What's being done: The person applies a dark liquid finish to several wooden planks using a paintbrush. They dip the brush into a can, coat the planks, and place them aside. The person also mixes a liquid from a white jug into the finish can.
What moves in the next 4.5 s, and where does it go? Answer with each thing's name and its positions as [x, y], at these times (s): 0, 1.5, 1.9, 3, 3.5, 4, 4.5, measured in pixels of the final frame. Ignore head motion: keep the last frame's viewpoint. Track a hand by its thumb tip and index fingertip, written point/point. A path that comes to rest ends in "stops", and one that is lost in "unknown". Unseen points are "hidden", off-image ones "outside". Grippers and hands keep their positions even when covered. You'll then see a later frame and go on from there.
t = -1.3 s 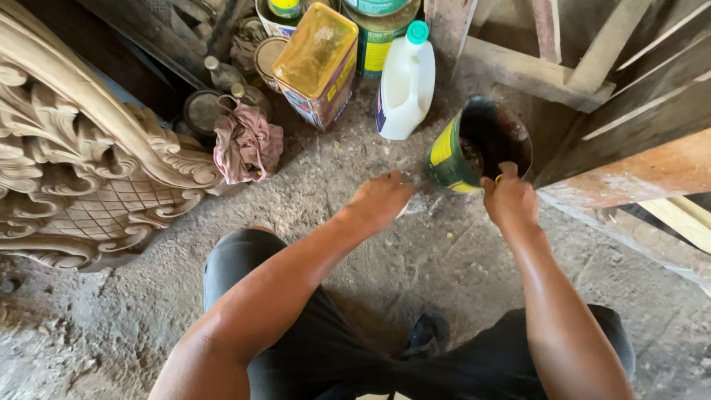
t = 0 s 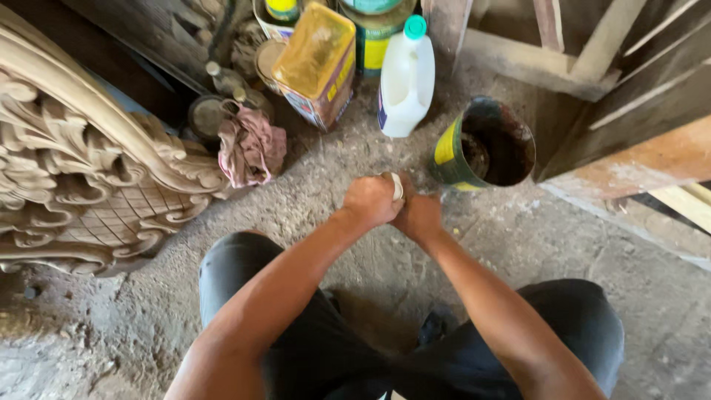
large open green and yellow can: [484, 144] [484, 144] [471, 144] [480, 190] [460, 198] [421, 207] [412, 208]
small white plastic bottle: [396, 189] [393, 193] [390, 194] stops
left hand: [393, 196]/[386, 190] [388, 200]/[382, 189] [383, 195]/[393, 185] [387, 190]/[367, 165] [387, 194]/[370, 177] [354, 142]/[344, 120] [365, 134]/[356, 117]
right hand: [382, 213]/[398, 173] [430, 217]/[438, 200] [475, 200]/[489, 175] [489, 228]/[513, 216] [478, 245]/[493, 230] [429, 253]/[441, 237] [418, 253]/[425, 233]

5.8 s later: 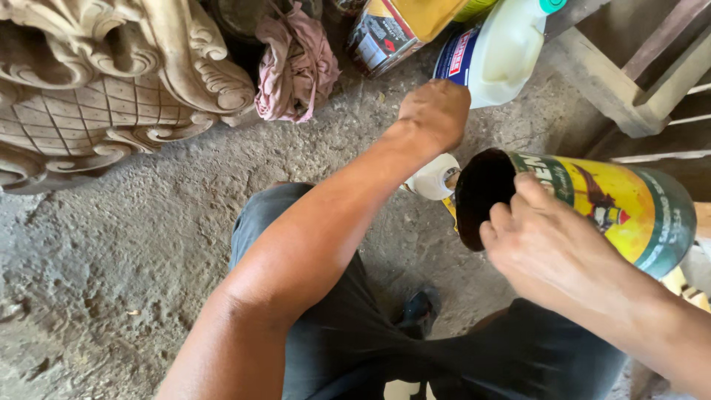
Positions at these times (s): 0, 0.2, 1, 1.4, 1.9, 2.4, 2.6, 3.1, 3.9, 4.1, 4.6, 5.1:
large open green and yellow can: [575, 209] [548, 197] [530, 123] [515, 123] [514, 122] [515, 123] [510, 126] [503, 120] stops
small white plastic bottle: [433, 178] [433, 178] [433, 178] [433, 178] [433, 178] [449, 172] [461, 181] [443, 167] [445, 165] [438, 162] [374, 101] hidden
left hand: [448, 119]/[451, 113] [445, 154]/[447, 135] [456, 185]/[456, 147] [472, 174]/[471, 140] [466, 163]/[448, 140] [435, 185]/[449, 171] [448, 191]/[475, 166] [441, 179]/[433, 159] [417, 185]/[437, 161] [408, 193]/[427, 170] [364, 85]/[321, 60] outside
right hand: [522, 245]/[523, 234] [567, 251]/[563, 237] [555, 158]/[571, 167] [545, 164]/[556, 167] [544, 164]/[557, 166] [543, 164]/[554, 166] [542, 166]/[552, 169] [536, 175]/[546, 165] [442, 171]/[433, 147] [436, 167]/[430, 148] [427, 152]/[423, 128] [413, 158]/[406, 134]

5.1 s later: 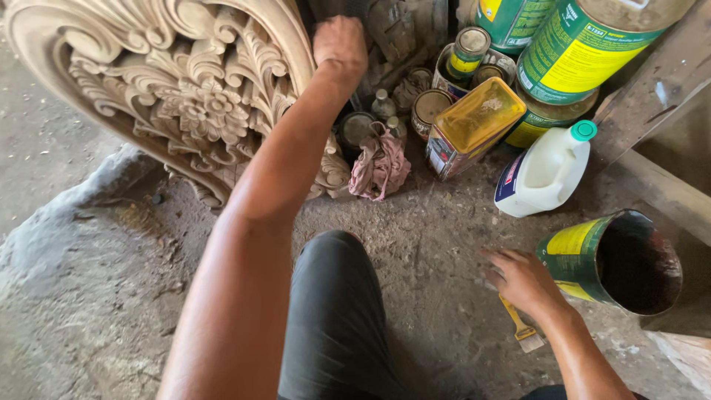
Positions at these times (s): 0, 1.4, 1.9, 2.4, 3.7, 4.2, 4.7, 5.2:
large open green and yellow can: [612, 262] [627, 256] [569, 268] [517, 272] [454, 194] stops
yellow-handled paintbrush: [520, 323] [541, 325] [614, 265] [559, 214] stops
white jug with green cap: [543, 171] [543, 171] [543, 171] [543, 171] [543, 171] [543, 171] [543, 171] [526, 203]
dark grey rag: hidden hidden hidden hidden hidden [623, 272] [674, 246] outside
left hand: [353, 42]/[351, 38] [519, 311]/[524, 308] [595, 252]/[585, 247] [529, 170]/[515, 160] outside [601, 212]/[621, 221] [693, 190]/[670, 192] [580, 209]/[550, 205]
right hand: [484, 271]/[481, 249] [687, 296]/[691, 306] [641, 290]/[650, 294] [579, 271]/[581, 273] [632, 199]/[640, 174] [652, 229]/[642, 223] [679, 257]/outside outside

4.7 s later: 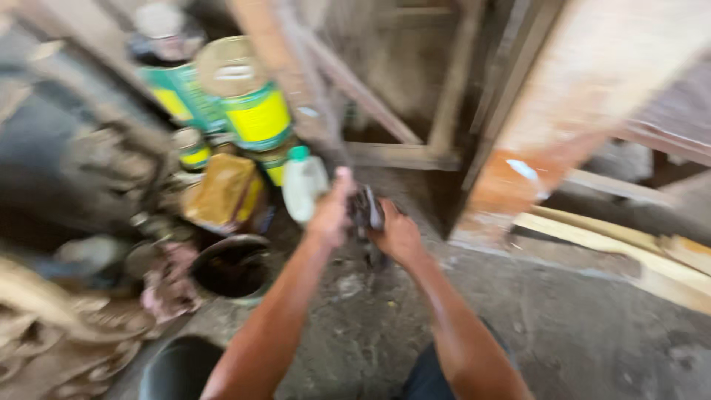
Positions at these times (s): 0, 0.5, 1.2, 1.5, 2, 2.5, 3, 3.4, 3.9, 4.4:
white jug with green cap: [304, 186] [318, 233] [334, 286] [336, 280] [342, 276] [347, 277] [322, 263] [334, 283] [333, 273] [332, 274]
dark grey rag: [368, 220] [405, 227] [387, 245] [389, 248] [399, 257] [421, 259] [416, 265] [405, 256] [406, 255] [381, 238]
left hand: [349, 180]/[349, 185] [324, 224]/[310, 233] [362, 273]/[351, 258] [359, 272]/[365, 247] [371, 263]/[362, 251] [368, 253]/[348, 248] [412, 212]/[405, 217] [378, 235]/[361, 241] [334, 250]/[319, 252] [355, 253]/[356, 241]
right hand: [366, 229]/[382, 203] [401, 206]/[419, 196] [388, 219]/[400, 214] [388, 235]/[395, 221] [390, 232]/[403, 225] [376, 252]/[381, 244] [381, 228]/[379, 226] [371, 239]/[374, 235] [350, 242]/[355, 236] [379, 202]/[388, 209]

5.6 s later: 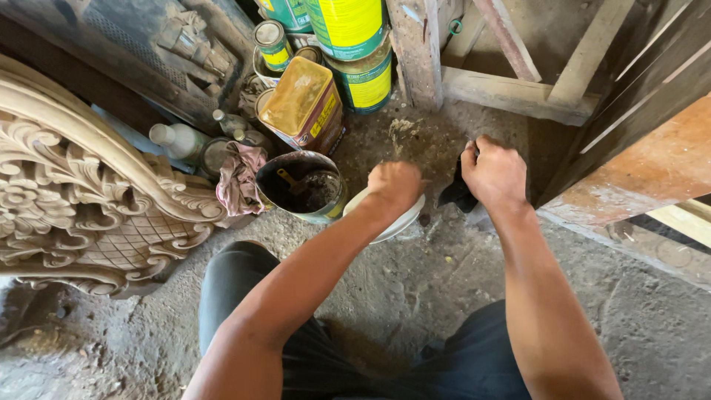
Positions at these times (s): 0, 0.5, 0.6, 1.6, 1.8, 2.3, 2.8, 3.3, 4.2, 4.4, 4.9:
white jug with green cap: [384, 212] [384, 209] [392, 204] [362, 140] [362, 140] [362, 140] [362, 140] [362, 140] [362, 140] hidden hidden
dark grey rag: [461, 189] [458, 187] [460, 184] [416, 188] [404, 169] [391, 145] [414, 29] outside hidden hidden hidden
left hand: [425, 187]/[413, 182] [403, 203]/[389, 175] [401, 186]/[388, 163] [384, 135]/[406, 122] [394, 143]/[415, 141] [385, 124]/[402, 116] [379, 95]/[361, 82] outside outside outside unknown
right hand: [469, 143]/[477, 152] [471, 145]/[477, 154] [470, 145]/[478, 154] [387, 149]/[383, 136] [422, 119]/[412, 113] [403, 123]/[392, 110] [398, 148]/[408, 115] outside unknown

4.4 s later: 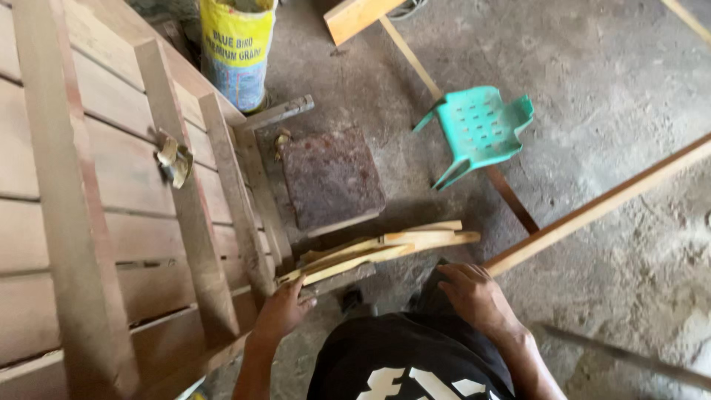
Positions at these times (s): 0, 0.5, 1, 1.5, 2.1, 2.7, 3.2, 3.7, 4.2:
small green and yellow tin: [282, 144] [282, 144] [282, 144] [282, 144] [282, 144] [282, 144] [282, 144] [295, 157] [349, 154]
small stained yellow brush: hidden hidden [292, 172] [292, 172] [292, 172] [292, 172] [292, 172] [312, 145] [326, 126]
left hand: [314, 302]/[302, 276] [359, 285]/[335, 271] [422, 205]/[403, 211] [434, 140]/[426, 150] [435, 123]/[425, 124] [343, 124]/[327, 126] [343, 142]/[330, 146] [346, 151]/[331, 155] [350, 144]/[336, 146]
right hand: [444, 287]/[443, 268] [476, 221]/[468, 211] [449, 142]/[441, 143] [395, 92]/[391, 95] [382, 101]/[382, 102] [329, 114]/[327, 114] [307, 144]/[294, 140] [300, 162]/[283, 156] [357, 155]/[337, 146]

